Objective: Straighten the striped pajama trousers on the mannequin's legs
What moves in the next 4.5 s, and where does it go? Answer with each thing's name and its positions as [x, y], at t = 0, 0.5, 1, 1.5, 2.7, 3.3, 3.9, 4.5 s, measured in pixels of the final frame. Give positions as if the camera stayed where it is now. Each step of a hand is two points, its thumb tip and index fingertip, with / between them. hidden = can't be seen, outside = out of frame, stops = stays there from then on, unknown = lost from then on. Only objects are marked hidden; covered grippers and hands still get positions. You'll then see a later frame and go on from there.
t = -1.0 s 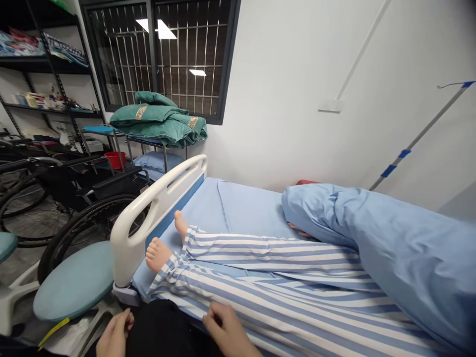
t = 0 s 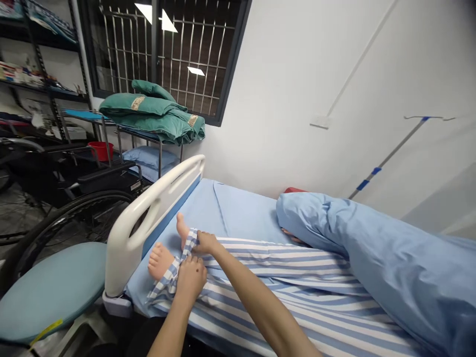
blue and white striped pajama trousers: [260, 288] [253, 287] [264, 280] [266, 274] [272, 283] [280, 279] [277, 281] [274, 279]
left hand: [202, 265]/[202, 266] [202, 268]/[202, 268] [207, 249]/[206, 257] [211, 225]/[210, 231] [219, 223]/[219, 230] [234, 219]/[232, 227] [233, 225]/[233, 232] [247, 221]/[246, 229]
right hand: [194, 249]/[197, 235] [179, 242]/[185, 226] [206, 221]/[206, 226] [215, 221]/[217, 228] [224, 220]/[225, 227] [238, 220]/[239, 229] [239, 220]/[242, 228] [251, 222]/[252, 231]

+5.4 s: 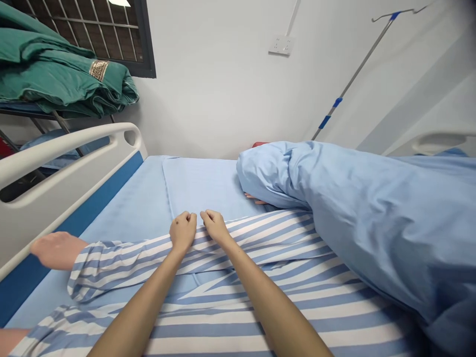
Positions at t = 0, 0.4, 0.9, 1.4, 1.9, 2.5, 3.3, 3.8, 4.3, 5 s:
blue and white striped pajama trousers: [219, 283] [218, 279] [224, 277] [232, 275] [233, 274] [243, 273] [244, 276] [225, 283] [211, 289] [197, 289]
left hand: [192, 213]/[192, 224] [203, 209]/[206, 217] [208, 213]/[209, 222] [230, 206]/[231, 217] [231, 211]/[232, 220] [251, 206]/[252, 216] [264, 209]/[265, 216] [168, 218]/[165, 231] [133, 237]/[136, 245] [126, 229]/[130, 236]
right hand: [202, 211]/[208, 223] [207, 206]/[207, 219] [228, 205]/[232, 219] [234, 201]/[237, 213] [247, 204]/[252, 217] [256, 200]/[258, 212] [275, 198]/[275, 209] [273, 200]/[273, 211] [262, 204]/[263, 211] [129, 224]/[132, 239]

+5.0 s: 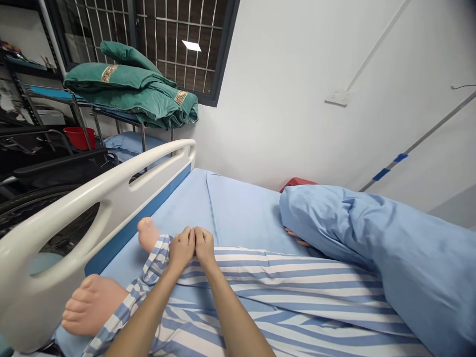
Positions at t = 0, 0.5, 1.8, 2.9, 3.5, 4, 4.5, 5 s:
blue and white striped pajama trousers: [260, 312] [263, 313] [270, 316] [286, 317] [290, 317] [275, 319] [270, 312] [276, 313]
left hand: [194, 229]/[194, 237] [195, 230]/[197, 237] [211, 231]/[212, 239] [263, 239]/[260, 250] [290, 243]/[291, 252] [205, 234]/[204, 244] [193, 240]/[195, 243] [212, 228]/[209, 240]
right hand: [199, 226]/[198, 240] [201, 224]/[200, 238] [223, 227]/[224, 241] [270, 234]/[268, 248] [305, 238]/[303, 252] [282, 239]/[283, 250] [194, 229]/[196, 243] [219, 228]/[219, 243]

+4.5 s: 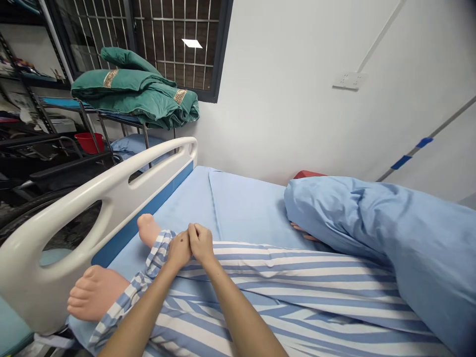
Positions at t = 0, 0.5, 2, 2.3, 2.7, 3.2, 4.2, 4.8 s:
blue and white striped pajama trousers: [266, 305] [273, 307] [296, 306] [305, 310] [293, 316] [268, 319] [261, 335] [260, 347]
left hand: [191, 236]/[194, 238] [209, 224]/[207, 235] [288, 232]/[288, 244] [310, 230]/[313, 243] [299, 247]/[300, 257] [179, 282]/[175, 297] [165, 293]/[173, 287] [164, 298]/[171, 298]
right hand: [191, 225]/[193, 239] [215, 223]/[216, 238] [295, 230]/[296, 244] [328, 226]/[324, 240] [322, 235]/[315, 246] [301, 239]/[299, 247] [165, 295]/[163, 317] [164, 294]/[167, 318]

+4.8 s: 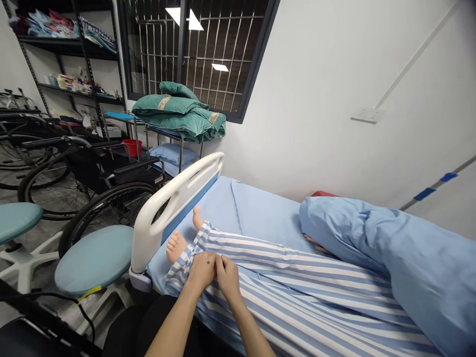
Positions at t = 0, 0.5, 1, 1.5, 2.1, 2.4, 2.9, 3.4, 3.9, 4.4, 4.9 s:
blue and white striped pajama trousers: [281, 293] [282, 297] [286, 302] [286, 298] [289, 299] [290, 300] [293, 302] [296, 302] [302, 303] [304, 305] [306, 307]
left hand: [215, 260]/[217, 263] [215, 259]/[216, 262] [218, 246]/[218, 256] [219, 252]/[218, 260] [214, 249]/[215, 260] [225, 251]/[222, 265] [236, 261]/[233, 273] [254, 266]/[251, 279] [277, 278]/[272, 292] [289, 283]/[284, 297] [304, 292]/[298, 307]
right hand: [218, 255]/[219, 270] [218, 255]/[219, 269] [222, 256]/[221, 270] [223, 254]/[222, 268] [227, 252]/[226, 268] [232, 258]/[229, 273] [242, 263]/[240, 279] [263, 274]/[260, 290] [287, 288]/[285, 306] [304, 295]/[300, 312] [312, 305]/[309, 322]

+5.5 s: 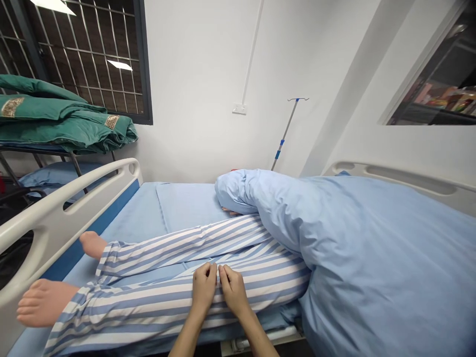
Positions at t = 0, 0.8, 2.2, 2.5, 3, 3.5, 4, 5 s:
blue and white striped pajama trousers: [205, 274] [207, 274] [194, 274] [191, 275] [191, 275] [190, 275] [190, 276] [196, 274]
left hand: [215, 263]/[214, 279] [238, 265]/[240, 280] [116, 272]/[122, 272] [117, 267]/[124, 279] [116, 268]/[122, 282] [127, 269]/[130, 282] [142, 269]/[142, 284] [172, 266]/[173, 280]
right hand: [220, 269]/[220, 282] [249, 265]/[248, 279] [120, 271]/[114, 287] [123, 269]/[118, 287] [123, 271]/[119, 289] [129, 273]/[128, 290] [145, 271]/[145, 287] [176, 263]/[178, 278]

